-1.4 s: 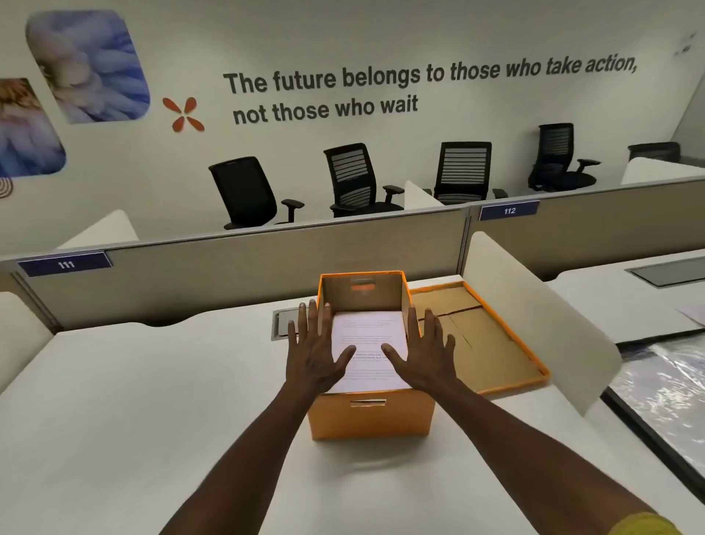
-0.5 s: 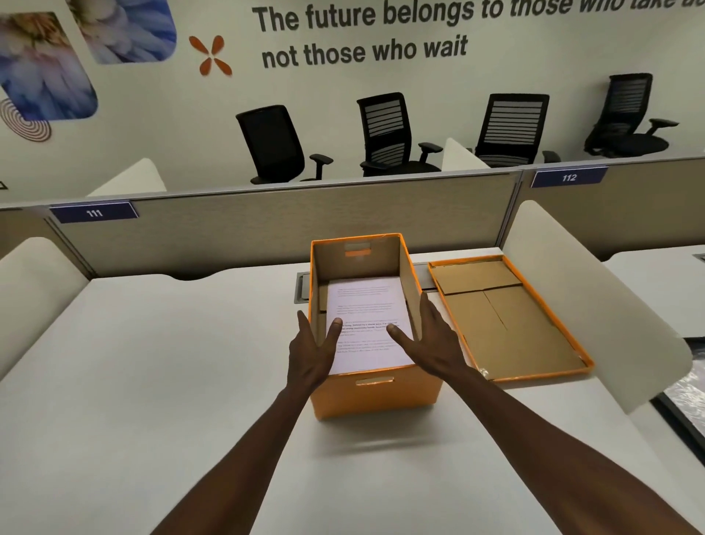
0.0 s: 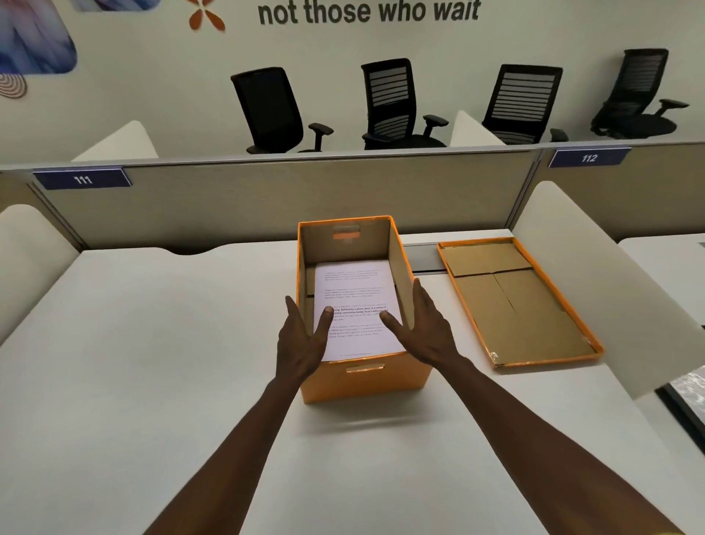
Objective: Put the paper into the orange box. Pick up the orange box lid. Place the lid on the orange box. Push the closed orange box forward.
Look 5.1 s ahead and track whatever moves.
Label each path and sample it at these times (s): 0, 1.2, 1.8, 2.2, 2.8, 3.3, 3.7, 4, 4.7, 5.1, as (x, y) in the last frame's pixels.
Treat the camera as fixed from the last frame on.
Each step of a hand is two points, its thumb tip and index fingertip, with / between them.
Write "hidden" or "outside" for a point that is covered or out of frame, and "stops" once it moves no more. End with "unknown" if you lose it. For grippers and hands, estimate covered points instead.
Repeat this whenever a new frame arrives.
orange cardboard box: (359, 312) (367, 379) stops
orange box lid: (515, 302) (506, 323) (513, 308) (530, 252) (499, 199) (401, 246) (364, 281) (359, 288) stops
left hand: (330, 308)/(286, 295) (476, 365)/(464, 368) (516, 361)/(507, 347) (572, 374)/(552, 332) (472, 269)/(427, 237) (365, 304)/(320, 268) (347, 323)/(296, 290) (341, 321)/(293, 295) (337, 319)/(295, 298) (331, 284)/(298, 264)
right hand: (381, 312)/(417, 279) (502, 403)/(492, 395) (484, 313)/(503, 293) (540, 281)/(565, 257) (606, 251)/(649, 205) (479, 269)/(492, 237) (410, 292)/(425, 271) (402, 298)/(412, 281) (392, 297)/(414, 267) (375, 279)/(399, 251)

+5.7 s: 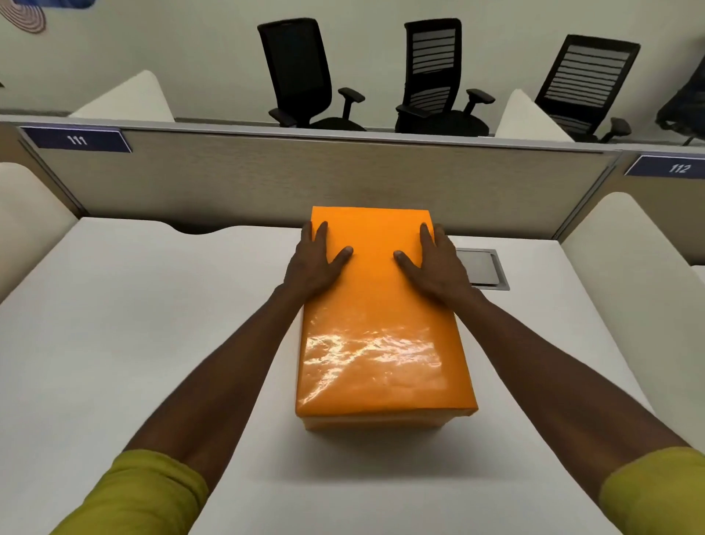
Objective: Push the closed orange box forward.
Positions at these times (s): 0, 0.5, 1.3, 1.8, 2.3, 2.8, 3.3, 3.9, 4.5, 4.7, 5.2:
orange cardboard box: (380, 422) (380, 422) (380, 422) (380, 422) (380, 422) (381, 429) (338, 451) (62, 465) outside outside outside
orange box lid: (378, 306) (382, 310) (385, 311) (387, 310) (381, 311) (381, 319) (323, 335) (8, 334) outside outside outside
left hand: (349, 247)/(320, 222) (331, 196)/(320, 199) (333, 199)/(328, 204) (331, 216)/(314, 208) (345, 326)/(306, 287) (333, 396)/(305, 354) (269, 429)/(232, 390) outside outside outside outside
right hand: (398, 252)/(428, 223) (419, 200)/(423, 207) (419, 198)/(421, 206) (425, 205)/(433, 210) (407, 327)/(443, 286) (455, 389)/(465, 367) (409, 406)/(415, 374) (101, 418)/(167, 365) outside/(29, 336) outside/(28, 336) outside

